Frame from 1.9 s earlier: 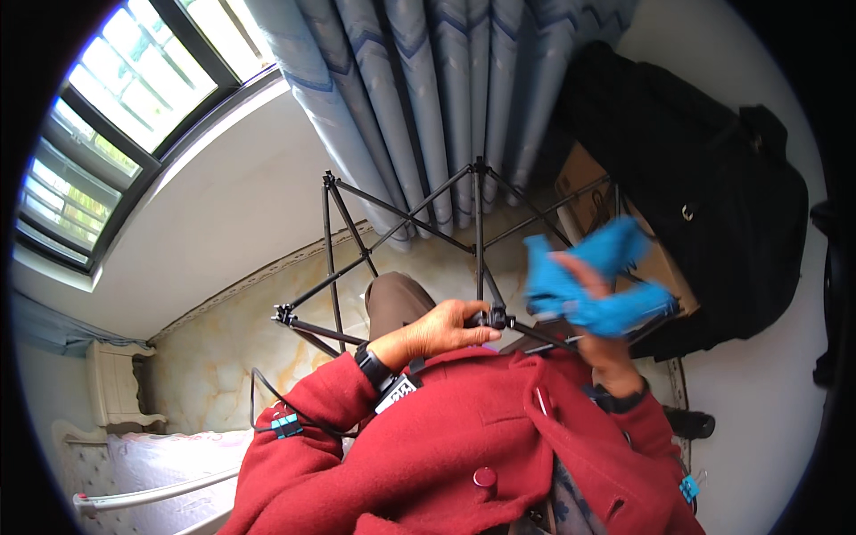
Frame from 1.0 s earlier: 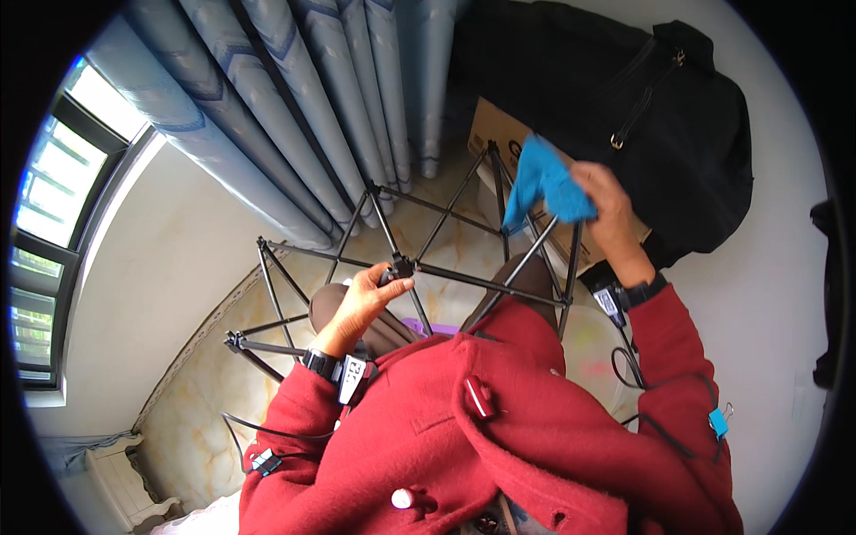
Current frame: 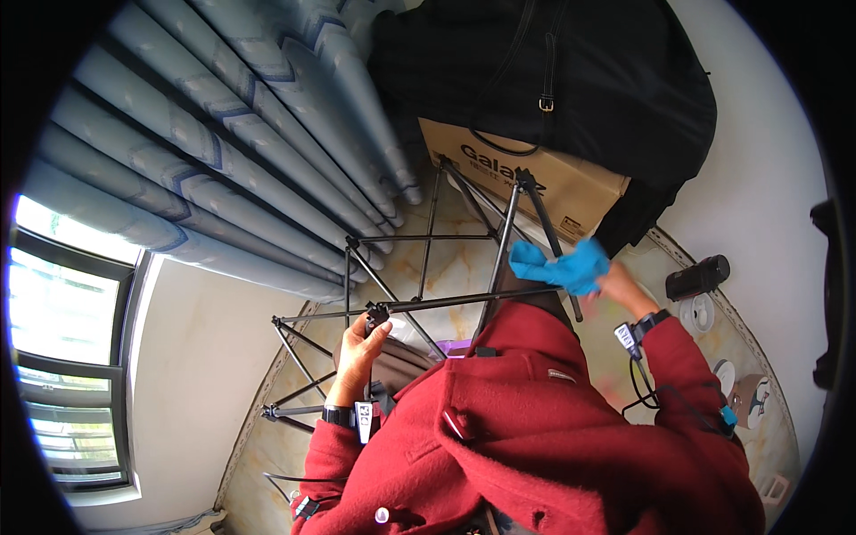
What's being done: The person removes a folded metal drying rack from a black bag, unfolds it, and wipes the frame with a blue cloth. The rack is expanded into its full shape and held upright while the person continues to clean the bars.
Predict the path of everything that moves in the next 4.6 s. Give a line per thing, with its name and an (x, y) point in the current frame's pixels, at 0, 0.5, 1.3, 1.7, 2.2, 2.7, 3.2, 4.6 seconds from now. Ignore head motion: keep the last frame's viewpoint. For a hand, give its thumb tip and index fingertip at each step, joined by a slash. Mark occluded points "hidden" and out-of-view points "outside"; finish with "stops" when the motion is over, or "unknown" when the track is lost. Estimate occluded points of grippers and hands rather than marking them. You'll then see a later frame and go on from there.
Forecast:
black folding metal rack: (408, 274) (414, 278) (360, 308) (381, 305) (373, 284) (404, 276) (395, 275) (369, 312)
blue cloth: (562, 266) (559, 261) (483, 215) (499, 213) (481, 216) (617, 225) (567, 254) (504, 232)
left hand: (389, 324)/(387, 322) (384, 324)/(379, 326) (294, 381)/(307, 392) (294, 355)/(308, 357) (370, 278)/(369, 276) (382, 285)/(379, 283) (363, 280)/(364, 281) (352, 321)/(340, 320)
right hand: (595, 274)/(589, 272) (540, 245)/(543, 248) (460, 240)/(466, 225) (469, 240)/(479, 228) (454, 247)/(460, 226) (608, 223)/(605, 219) (577, 255)/(566, 238) (517, 258)/(500, 232)

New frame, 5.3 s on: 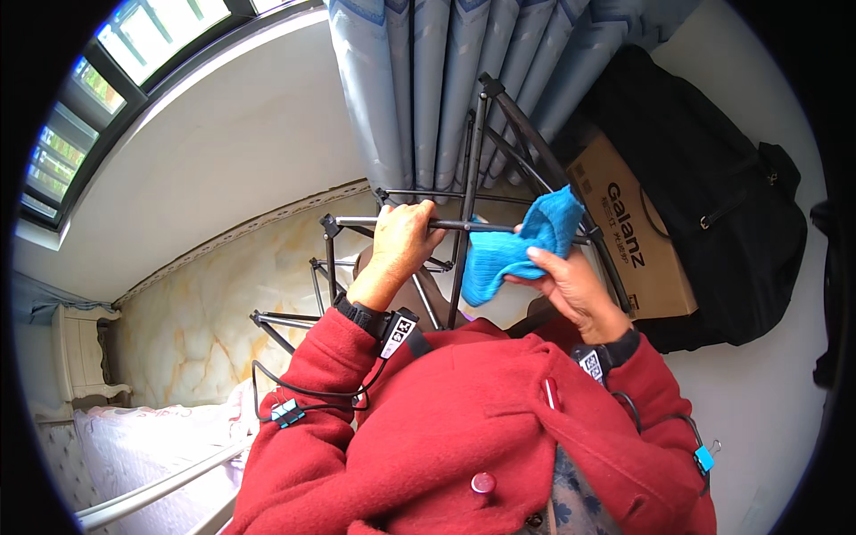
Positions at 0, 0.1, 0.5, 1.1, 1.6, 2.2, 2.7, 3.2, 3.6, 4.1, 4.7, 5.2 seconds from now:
black folding metal rack: (455, 234) (457, 231) (453, 221) (443, 220) (445, 236) (453, 234) (456, 245) (454, 247) (457, 244) (478, 233) (489, 231) (463, 238)
blue cloth: (524, 241) (535, 232) (495, 236) (474, 252) (461, 228) (458, 321) (437, 300) (348, 255) (384, 236) (439, 263) (459, 291) (285, 212)
left hand: (443, 230)/(431, 221) (442, 232)/(432, 222) (447, 232)/(436, 219) (448, 255)/(457, 228) (428, 237)/(431, 214) (421, 317)/(436, 311) (410, 308)/(419, 308) (299, 265)/(299, 259) (386, 253)/(377, 236) (448, 267)/(433, 260) (454, 312)/(448, 297) (276, 251)/(282, 229)
right hand: (537, 247)/(527, 227) (544, 233)/(541, 203) (519, 224)/(507, 196) (474, 259)/(460, 237) (512, 249)/(520, 237) (511, 251)/(520, 241) (532, 278)/(539, 270) (555, 303)/(561, 294) (564, 310)/(568, 303) (604, 313)/(604, 306) (544, 272)/(520, 283) (532, 257)/(512, 270)

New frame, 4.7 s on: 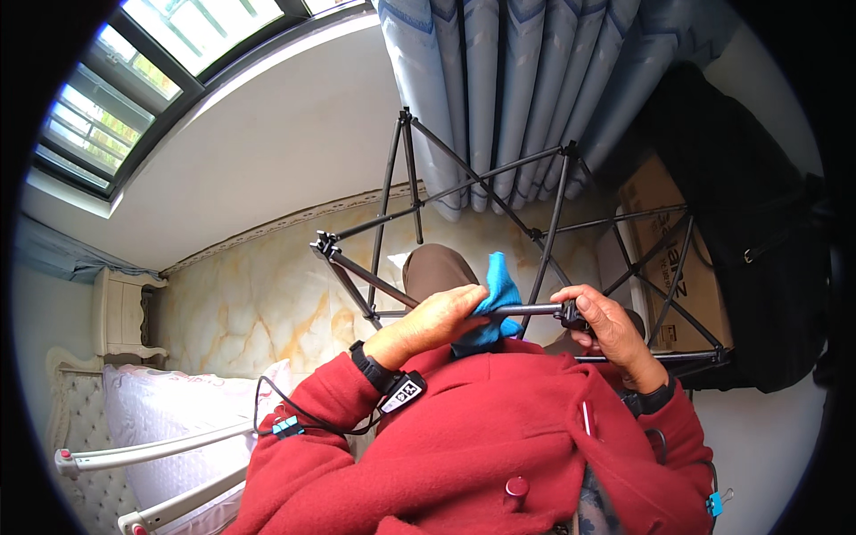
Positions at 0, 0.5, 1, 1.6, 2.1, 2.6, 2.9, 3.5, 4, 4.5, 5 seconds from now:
black folding metal rack: (528, 247) (501, 252) (520, 251) (510, 223) (517, 192) (482, 120) (515, 100) (536, 148) (533, 163) (495, 160) (511, 161)
blue cloth: (494, 304) (328, 212) (426, 278) (392, 257) (361, 163) (371, 97) (463, 133) (462, 306) (510, 253) (349, 210) (320, 180)
left hand: (487, 324)/(482, 309) (318, 247)/(324, 228) (422, 308)/(435, 304) (441, 327)/(428, 315) (468, 249)/(448, 255) (445, 162)/(433, 164) (520, 242)/(523, 239) (454, 300)/(456, 298) (505, 296)/(505, 257) (380, 221)/(375, 185) (354, 193)/(355, 173)
right hand: (575, 295)/(553, 304) (566, 278)/(547, 289) (557, 297)/(560, 274) (695, 339)/(705, 294) (771, 335)/(781, 252) (734, 227)/(726, 179) (719, 301)/(715, 261) (733, 265)/(721, 232) (715, 267)/(705, 235) (692, 260)/(686, 226) (673, 263)/(671, 229)

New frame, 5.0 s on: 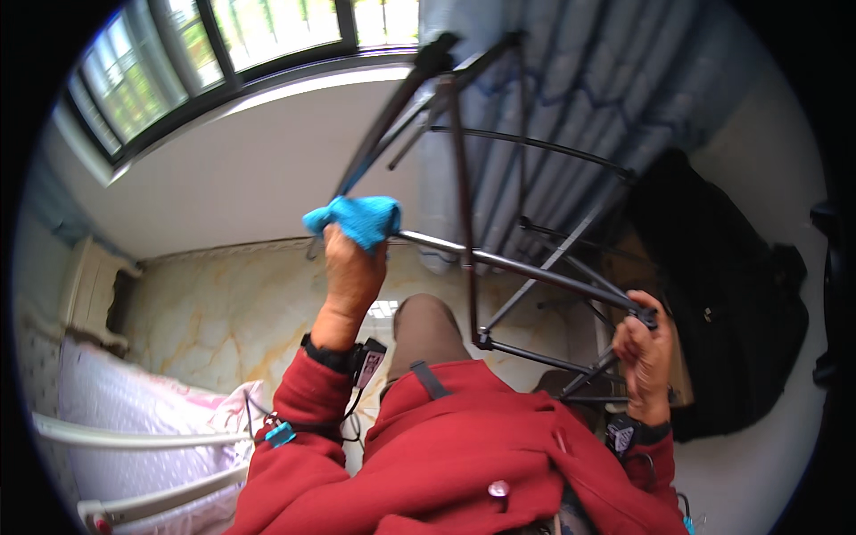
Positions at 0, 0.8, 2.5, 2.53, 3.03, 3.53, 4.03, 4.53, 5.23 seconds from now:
black folding metal rack: (515, 234) (535, 238) (518, 270) (519, 270) (500, 271) (521, 289) (571, 298) (557, 303) (546, 306)
blue cloth: (356, 218) (561, 301) (443, 373) (439, 371) (460, 351) (493, 337) (511, 282) (453, 339) (507, 243)
left hand: (381, 236)/(388, 220) (554, 335)/(589, 311) (424, 373)/(428, 372) (419, 367)/(425, 367) (432, 368)/(442, 353) (499, 365)/(497, 354) (491, 284)/(497, 280) (450, 389)/(442, 387) (496, 248)/(498, 251)
right hand: (629, 319)/(629, 294) (620, 299)/(582, 291) (615, 280)/(602, 275) (616, 282)/(603, 277) (592, 340)/(577, 329) (537, 393)/(526, 361) (547, 420)/(541, 387) (543, 424)/(534, 402) (540, 423)/(526, 398)

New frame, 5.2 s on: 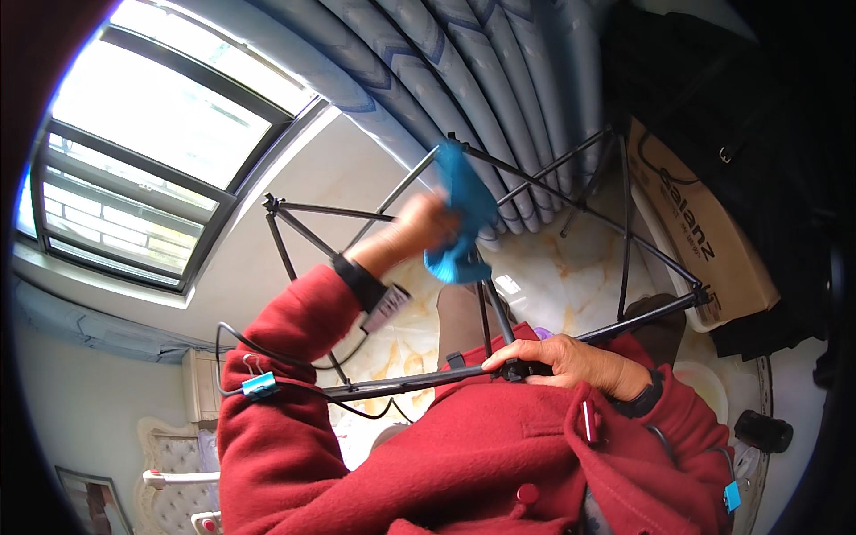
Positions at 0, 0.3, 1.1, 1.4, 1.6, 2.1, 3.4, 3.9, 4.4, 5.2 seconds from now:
black folding metal rack: (481, 267) (473, 254) (475, 264) (475, 254) (469, 260) (441, 249) (406, 211) (435, 215) (436, 166) (474, 245)
blue cloth: (461, 214) (522, 286) (485, 194) (480, 190) (494, 226) (499, 307) (492, 222) (432, 155) (429, 135) (520, 196)
left hand: (452, 225)/(459, 225) (485, 310)/(507, 304) (477, 192)/(480, 177) (473, 189)/(474, 177) (439, 177)/(462, 183) (364, 182)/(416, 200) (351, 253)/(414, 278) (367, 238)/(418, 244) (321, 254)/(399, 250) (397, 302)/(392, 291)
right hand: (523, 388)/(486, 367) (526, 387)/(488, 362) (538, 396)/(502, 378) (496, 233)/(498, 170) (497, 219)/(494, 192) (506, 313)/(491, 301) (500, 201)/(489, 189) (503, 111)/(472, 114) (467, 65)/(453, 72) (569, 129)/(554, 145)

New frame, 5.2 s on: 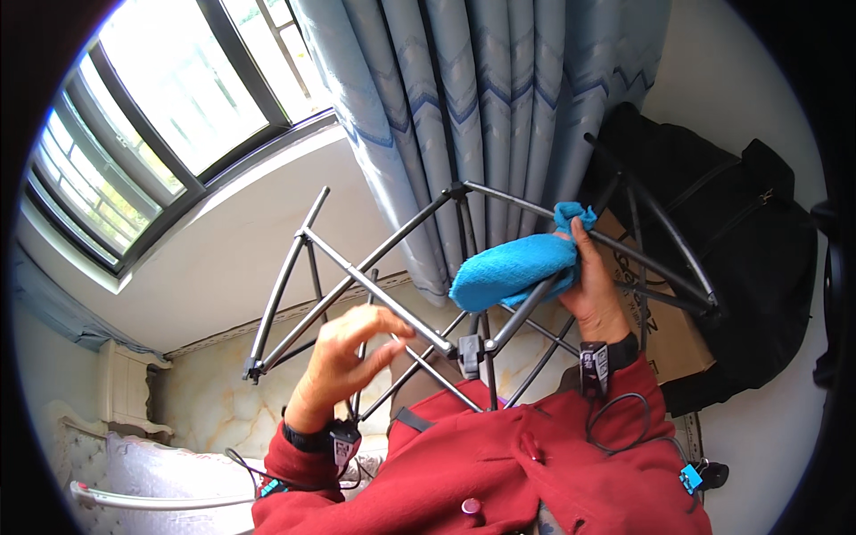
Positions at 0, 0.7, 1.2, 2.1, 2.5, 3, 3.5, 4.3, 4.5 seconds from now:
black folding metal rack: (471, 301) (490, 318) (496, 314) (519, 301) (513, 314) (508, 336) (531, 308) (447, 257) (442, 260)
blue cloth: (522, 265) (560, 326) (563, 339) (567, 362) (569, 369) (571, 377) (586, 334) (541, 271) (542, 271)
left hand: (407, 347)/(404, 335) (398, 345)/(410, 293) (419, 294)/(407, 300) (393, 344)/(382, 342) (392, 363)/(379, 359) (386, 402)/(368, 390) (389, 404)/(373, 316) (479, 333)/(470, 323) (472, 312)/(450, 290)
right hand: (581, 217)/(560, 226) (616, 281)/(590, 261) (621, 295)/(602, 328) (620, 346)/(593, 306) (614, 374)/(584, 350) (617, 392)/(594, 370) (609, 324)/(588, 322) (589, 216)/(566, 210) (589, 216)/(564, 211)

